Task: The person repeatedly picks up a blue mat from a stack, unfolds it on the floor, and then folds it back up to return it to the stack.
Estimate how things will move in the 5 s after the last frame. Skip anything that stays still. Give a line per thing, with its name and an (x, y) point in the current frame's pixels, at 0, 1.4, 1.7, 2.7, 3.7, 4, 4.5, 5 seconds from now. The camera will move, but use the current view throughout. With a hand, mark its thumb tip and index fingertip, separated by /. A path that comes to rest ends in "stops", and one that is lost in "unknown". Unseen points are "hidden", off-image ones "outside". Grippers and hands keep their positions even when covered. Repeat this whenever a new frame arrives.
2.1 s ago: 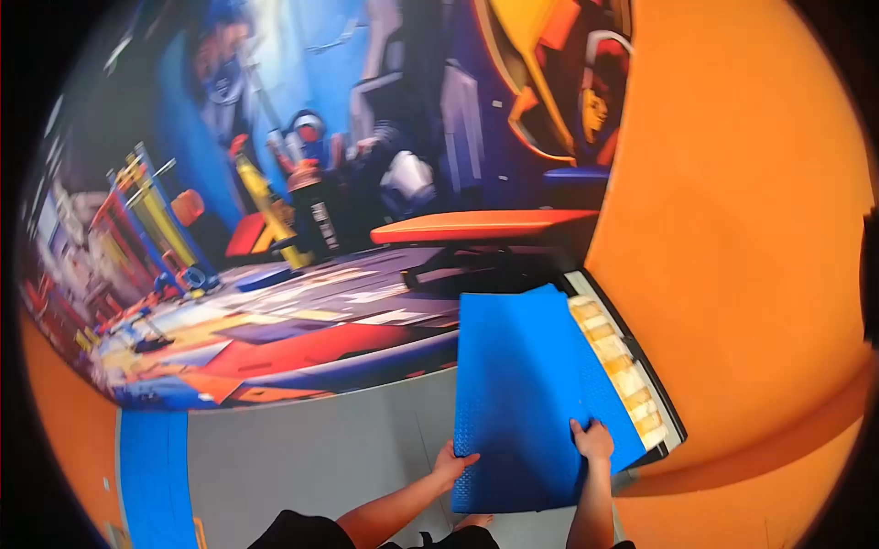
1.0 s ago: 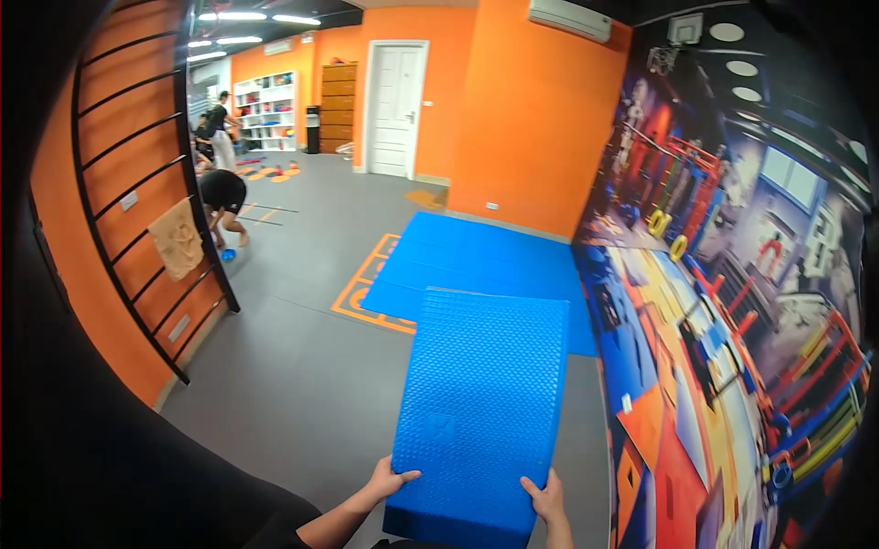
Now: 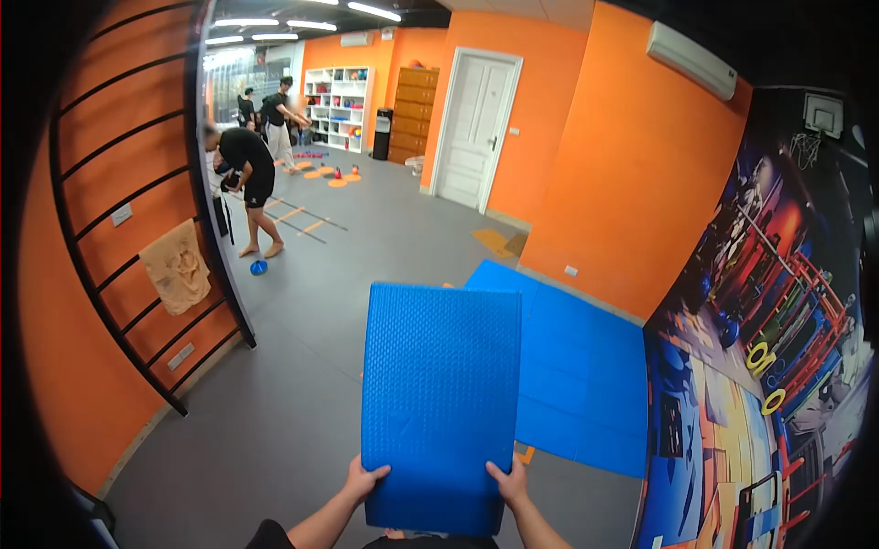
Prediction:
blue folding foam mat: (439, 405) (398, 193) (416, 167) (431, 192) (412, 233) (412, 252) (406, 277) (408, 280)
left hand: (389, 469)/(383, 455) (370, 217)/(367, 214) (383, 195)/(379, 187) (418, 187)/(423, 188) (430, 208)/(433, 210) (417, 230)/(420, 232) (386, 271)/(394, 273) (397, 277)/(399, 273)
right hand: (488, 464)/(498, 451) (415, 212)/(420, 213) (422, 197)/(425, 200) (412, 194)/(417, 198) (362, 267)/(362, 270) (349, 294)/(348, 298) (347, 306)/(345, 307) (361, 299)/(357, 311)

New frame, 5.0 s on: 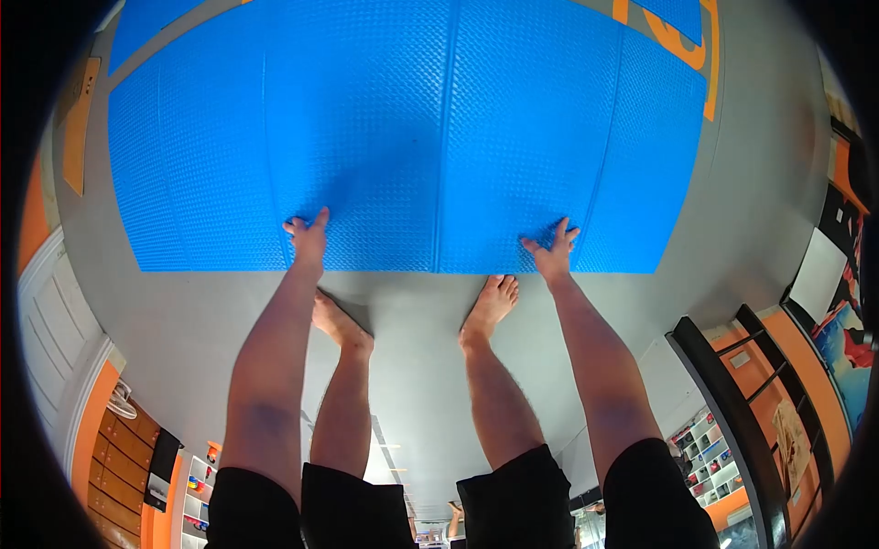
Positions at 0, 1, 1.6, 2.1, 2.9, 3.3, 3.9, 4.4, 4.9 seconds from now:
blue folding foam mat: (357, 130) (345, 103) (398, 61) stops
left hand: (327, 207)/(295, 219) (302, 228)/(301, 214) outside unknown
right hand: (523, 241)/(570, 219) (532, 237)/(555, 209) (620, 486)/(624, 459) (809, 461)/(811, 441) unknown

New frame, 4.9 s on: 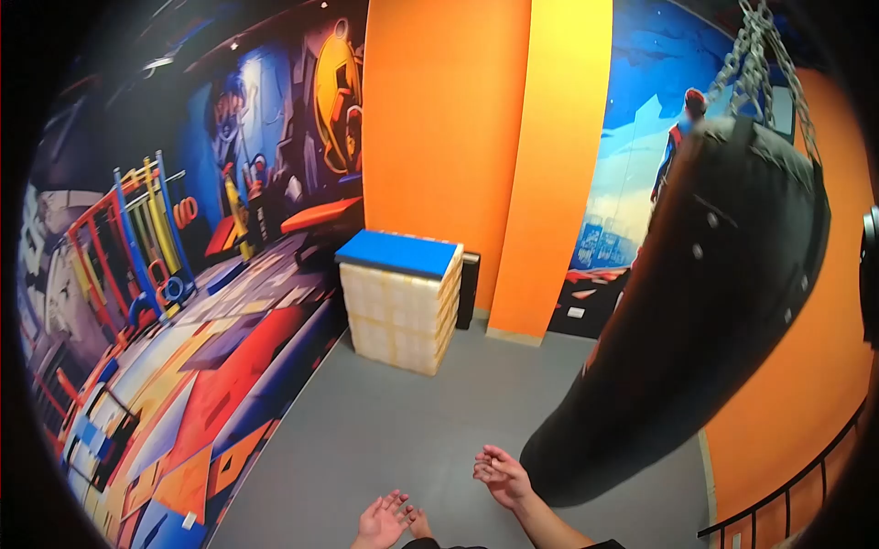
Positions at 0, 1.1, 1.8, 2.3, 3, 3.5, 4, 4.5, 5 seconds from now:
blue folding foam mat: (398, 253) (398, 253) (399, 250) (391, 263) (315, 368) (340, 505) outside hidden hidden
left hand: (377, 500)/(395, 493) (417, 285)/(424, 287) (413, 269)/(408, 280) (415, 266)/(409, 273) (393, 357)/(373, 378) (402, 469)/(403, 497) outside unknown
right hand: (495, 464)/(487, 450) (466, 248)/(462, 247) (439, 237)/(443, 232) (431, 248)/(432, 245) (367, 310)/(359, 317) (323, 428)/(310, 442) outside outside unknown

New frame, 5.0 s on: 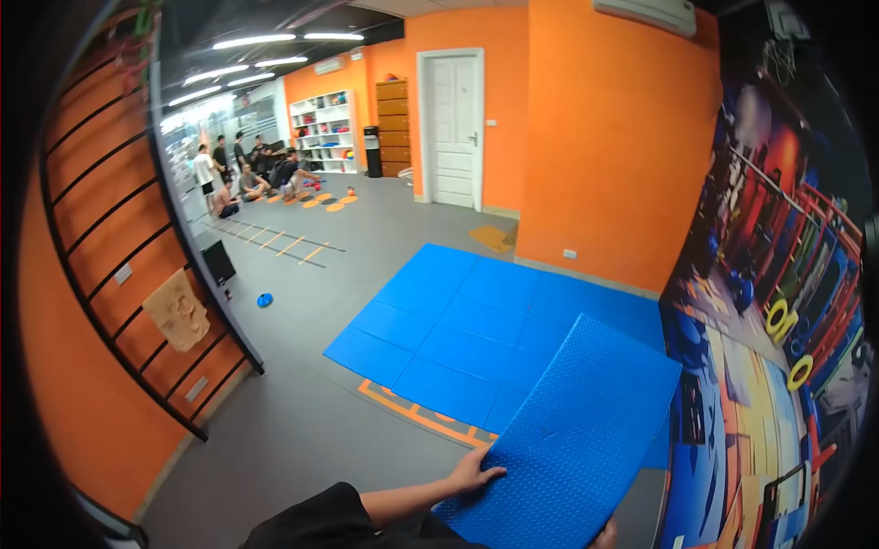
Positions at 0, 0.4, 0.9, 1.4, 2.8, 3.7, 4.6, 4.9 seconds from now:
blue folding foam mat: (574, 439) (612, 451) (620, 523) outside outside outside outside outside
left hand: (503, 473)/(500, 448) (549, 454)/(560, 432) (602, 438)/(615, 432) (620, 503)/(635, 493) outside/(566, 548) (559, 546)/(566, 538) outside unknown
right hand: (607, 508)/(591, 504) (599, 514)/(601, 514) outside outside outside outside unknown

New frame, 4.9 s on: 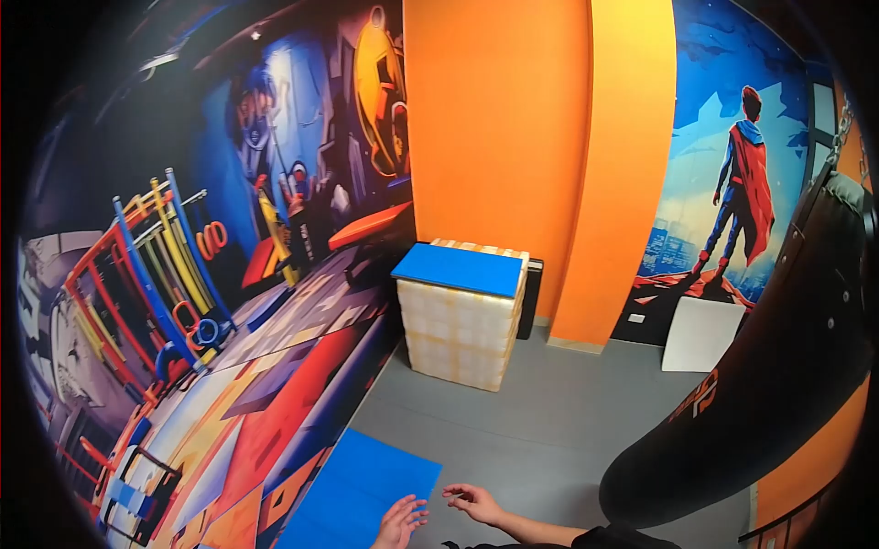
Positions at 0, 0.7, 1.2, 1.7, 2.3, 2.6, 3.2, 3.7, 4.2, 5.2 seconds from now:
blue folding foam mat: (459, 269) (459, 269) (459, 269) (457, 271) (431, 286) (381, 363) outside outside hidden hidden
left hand: (408, 508)/(412, 498) (450, 363)/(458, 361) (473, 293)/(479, 297) (479, 285)/(473, 298) (459, 319)/(440, 316) (463, 404)/(438, 402) (479, 547)/outside outside unknown
right hand: (451, 500)/(445, 489) (483, 346)/(481, 342) (496, 271)/(493, 268) (489, 253)/(493, 245) (477, 272)/(473, 269) (450, 327)/(431, 322) (381, 515)/(363, 520) outside unknown

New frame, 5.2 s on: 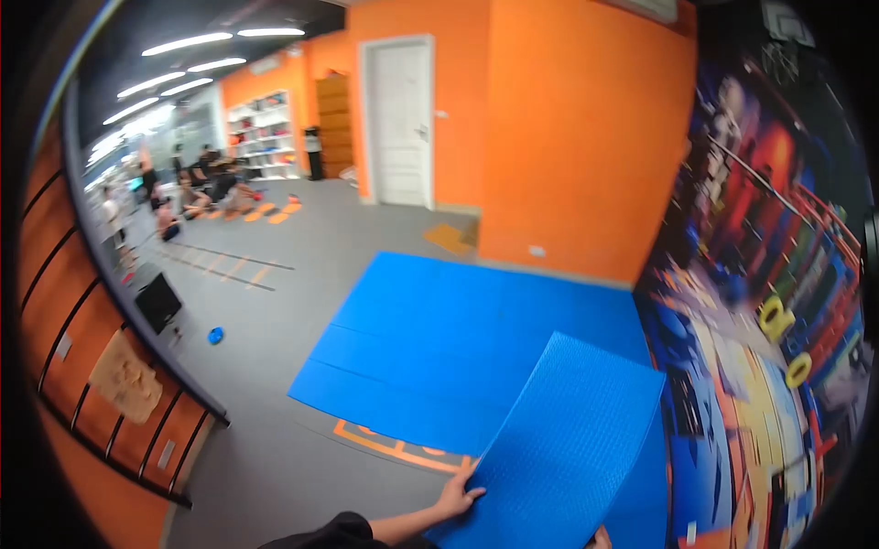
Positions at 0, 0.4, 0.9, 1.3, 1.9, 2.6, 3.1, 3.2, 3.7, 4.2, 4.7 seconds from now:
blue folding foam mat: (566, 446) (579, 498) outside outside outside outside outside outside outside outside outside
left hand: (484, 490)/(478, 460) (498, 501)/(507, 479) outside outside (529, 513)/(546, 502) outside outside outside outside outside outside
right hand: (592, 522)/(588, 512) outside outside outside unknown

